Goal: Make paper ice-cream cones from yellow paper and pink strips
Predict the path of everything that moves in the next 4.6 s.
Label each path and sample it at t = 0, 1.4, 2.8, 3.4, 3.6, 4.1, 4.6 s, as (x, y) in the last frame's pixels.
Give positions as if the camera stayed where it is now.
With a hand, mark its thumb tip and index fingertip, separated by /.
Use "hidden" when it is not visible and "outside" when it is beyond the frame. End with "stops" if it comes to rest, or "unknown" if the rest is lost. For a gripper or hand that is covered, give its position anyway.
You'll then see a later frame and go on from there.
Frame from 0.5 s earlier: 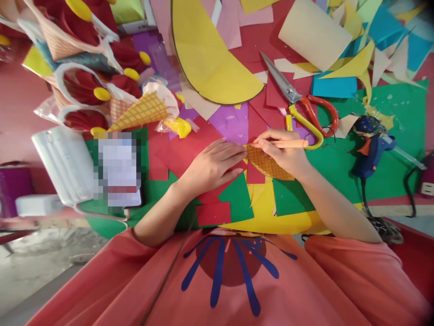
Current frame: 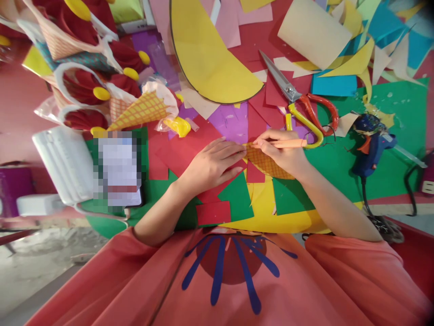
orange marker pen: (279, 144) (278, 143) (277, 147) (274, 145) (274, 145) (274, 146) (295, 132)
right hand: (256, 142)/(255, 149) (254, 141)/(252, 146) (253, 149)/(257, 157) (250, 144)/(248, 146) (250, 145)/(249, 147) (250, 145)/(249, 148) (272, 125)/(265, 133)

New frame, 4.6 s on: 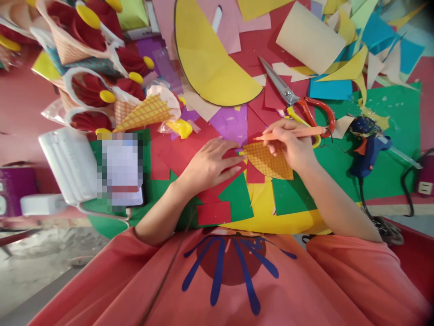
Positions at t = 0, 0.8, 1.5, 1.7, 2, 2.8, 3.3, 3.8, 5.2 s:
yellow waffle-patterned paper piece: (270, 160) (270, 160) (270, 160) (270, 160) (270, 160) (270, 160) (270, 160) (270, 160) (242, 132)
orange marker pen: (293, 134) (288, 138) (280, 134) (264, 147) (259, 153) (250, 151) (254, 146) (186, 102) (191, 103)
orange marker cap: (195, 127) (209, 134) (223, 140) (226, 147) (229, 153) (226, 155) (232, 151) hidden hidden
yellow paper semicircle: (208, 62) (208, 62) (208, 62) (208, 62) (208, 62) (208, 62) (208, 62) (215, 61) (219, 64)
left hand: (239, 167)/(243, 159) (218, 141)/(223, 135) (228, 145)/(227, 136) (232, 152)/(226, 135) (235, 156)/(231, 144) (237, 157)/(233, 152) (233, 152)/(234, 149) (217, 139)/(211, 109) (234, 143)/(237, 127)
right hand: (271, 127)/(264, 135) (272, 136)/(265, 130) (292, 125)/(276, 127) (275, 138)/(261, 141) (266, 150)/(261, 146) (265, 148)/(266, 146) (269, 143)/(265, 137) (275, 135)/(274, 145) (271, 127)/(265, 126)

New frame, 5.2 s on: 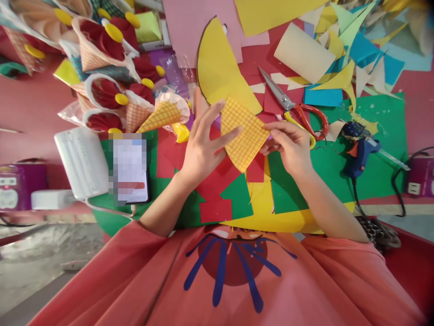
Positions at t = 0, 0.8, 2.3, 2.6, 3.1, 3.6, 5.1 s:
yellow waffle-patterned paper piece: (243, 133) (237, 143) (238, 159) (238, 155) (238, 156) (236, 159) (234, 156)
left hand: (235, 143)/(239, 129) (237, 144)/(234, 136) (233, 149)/(241, 149) (218, 138)/(239, 139) (243, 159)/(242, 146) (241, 152)/(237, 146) (236, 148)/(232, 140)
right hand: (270, 129)/(264, 128) (256, 143)/(257, 140) (255, 145)/(251, 142) (254, 149)/(251, 141) (251, 150)/(250, 145) (251, 150)/(249, 147) (257, 143)/(252, 143)

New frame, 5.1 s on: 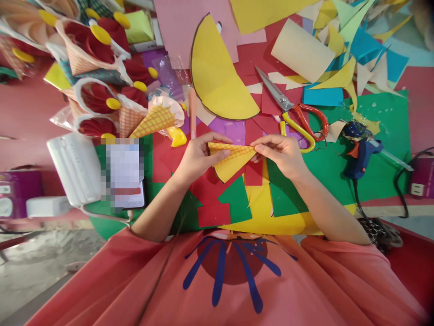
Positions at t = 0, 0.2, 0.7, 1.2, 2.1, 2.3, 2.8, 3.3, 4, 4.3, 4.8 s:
yellow waffle-patterned paper piece: (231, 159) (230, 160) (229, 160) (230, 161) (247, 148) (246, 148) (247, 166) (243, 157) (246, 160) (247, 160) (249, 162)
left hand: (233, 152)/(229, 143) (232, 154)/(228, 140) (233, 155)/(230, 142) (234, 157)/(232, 147) (244, 162)/(243, 136) (244, 163)/(243, 136) (243, 157)/(241, 156) (233, 143)/(227, 149) (229, 149)/(236, 144) (229, 148)/(234, 146) (233, 150)/(233, 150)
right hand: (254, 146)/(249, 146) (253, 162)/(243, 151) (248, 171)/(243, 167) (248, 167)/(243, 165) (257, 137)/(249, 139) (254, 146)/(243, 144) (240, 166)/(245, 166) (246, 156)/(246, 147) (250, 151)/(246, 147) (252, 151)/(248, 144) (255, 151)/(253, 145)

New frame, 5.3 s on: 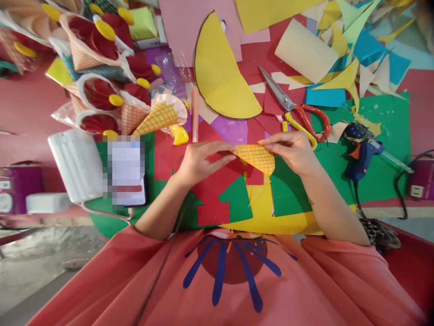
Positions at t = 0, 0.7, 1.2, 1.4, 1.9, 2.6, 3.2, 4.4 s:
yellow waffle-patterned paper piece: (257, 158) (259, 162) (259, 167) (261, 172) (258, 171) (255, 169) stops
left hand: (236, 157)/(235, 152) (232, 160)/(236, 160) (231, 163)/(242, 164) (234, 167)/(243, 169) (235, 163)/(241, 158) (240, 153)/(236, 161) (235, 153)/(234, 161) (245, 156)/(239, 158)
right hand: (261, 146)/(258, 142) (261, 149)/(258, 145) (265, 143)/(265, 155) (253, 156)/(255, 153) (247, 161)/(243, 163) (247, 159)/(243, 161) (244, 163)/(237, 154) (243, 161)/(243, 158)

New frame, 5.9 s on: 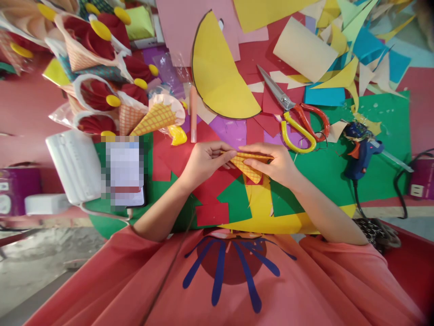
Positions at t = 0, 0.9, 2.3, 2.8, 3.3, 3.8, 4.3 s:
yellow waffle-patterned paper piece: (250, 166) (245, 157) (250, 153) (249, 148) (251, 147) (249, 145) (253, 143)
left hand: (241, 152)/(236, 156) (239, 150)/(236, 149) (246, 157)/(248, 143) (240, 145)/(245, 141) (241, 148)/(247, 143) (239, 146)/(243, 139) (229, 138)/(237, 138)
right hand: (244, 162)/(236, 150) (250, 148)/(251, 141) (255, 143)/(253, 149) (255, 141)/(260, 153) (257, 140)/(262, 152) (254, 144)/(259, 152) (265, 134)/(264, 142)

